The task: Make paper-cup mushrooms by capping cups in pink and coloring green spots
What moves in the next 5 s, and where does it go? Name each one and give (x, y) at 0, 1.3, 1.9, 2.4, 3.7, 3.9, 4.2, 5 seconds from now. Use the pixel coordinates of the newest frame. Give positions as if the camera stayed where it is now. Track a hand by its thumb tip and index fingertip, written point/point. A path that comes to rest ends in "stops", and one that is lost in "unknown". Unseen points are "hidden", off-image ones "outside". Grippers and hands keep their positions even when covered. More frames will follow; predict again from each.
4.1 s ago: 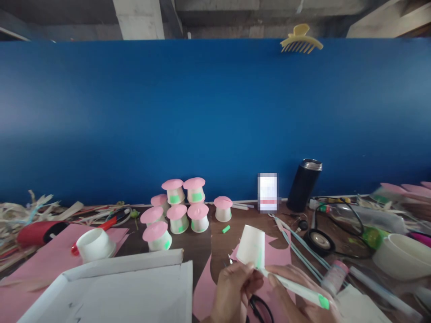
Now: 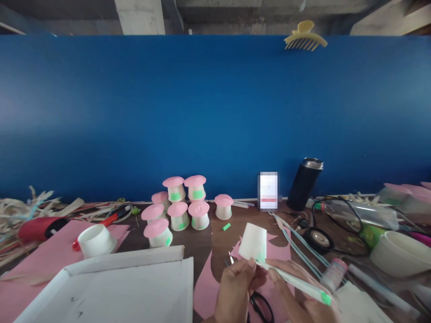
left hand: (256, 256)/(264, 268) (256, 258)/(263, 268) (256, 258)/(264, 269) (258, 259)/(263, 270) (259, 260)/(265, 275) stops
right hand: (274, 275)/(266, 264) (277, 276)/(271, 262) (277, 276)/(269, 264) (278, 272)/(272, 259) (280, 271)/(274, 258) (279, 271)/(274, 257) (279, 271)/(274, 257) (277, 273)/(271, 260)

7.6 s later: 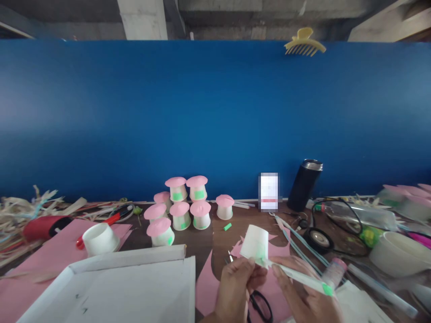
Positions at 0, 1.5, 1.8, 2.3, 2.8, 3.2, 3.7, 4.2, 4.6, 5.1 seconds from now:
left hand: (254, 255)/(259, 265) (256, 257)/(261, 267) (256, 257)/(261, 268) (256, 257)/(260, 268) (256, 257)/(261, 267) (257, 258)/(263, 269) (258, 258)/(264, 269) (259, 258)/(266, 274) stops

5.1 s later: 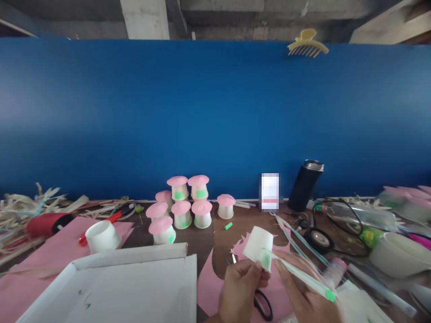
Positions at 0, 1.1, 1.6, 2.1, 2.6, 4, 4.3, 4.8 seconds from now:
right hand: (279, 269)/(273, 255) (277, 274)/(271, 263) stops

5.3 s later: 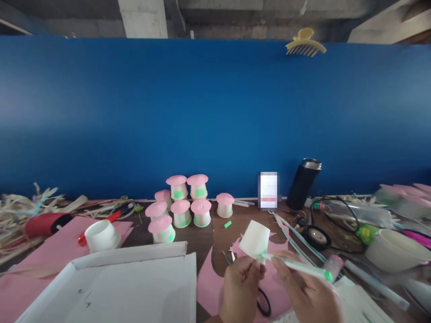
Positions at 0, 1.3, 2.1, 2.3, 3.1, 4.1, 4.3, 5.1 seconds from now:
left hand: (259, 258)/(267, 275) (261, 260)/(269, 275) (262, 261)/(269, 274) (262, 262)/(270, 276) (262, 263)/(269, 281) (262, 264)/(269, 281) (262, 261)/(269, 274) (247, 248)/(258, 256)
right hand: (277, 264)/(270, 257) (280, 262)/(275, 253) (281, 260)/(277, 252) (279, 261)/(275, 256) (275, 264)/(270, 263) (279, 262)/(275, 255) (277, 265)/(273, 260) (277, 265)/(273, 260)

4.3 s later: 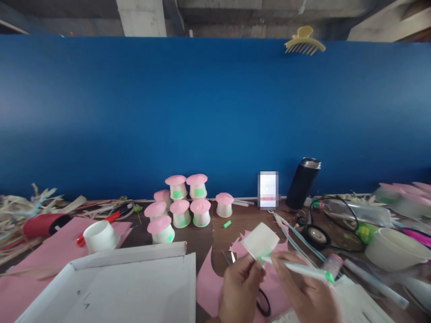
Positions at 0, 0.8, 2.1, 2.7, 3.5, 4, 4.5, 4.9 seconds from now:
left hand: (261, 260)/(268, 274) (247, 248)/(258, 256) (256, 253)/(264, 263) (258, 255)/(268, 267) stops

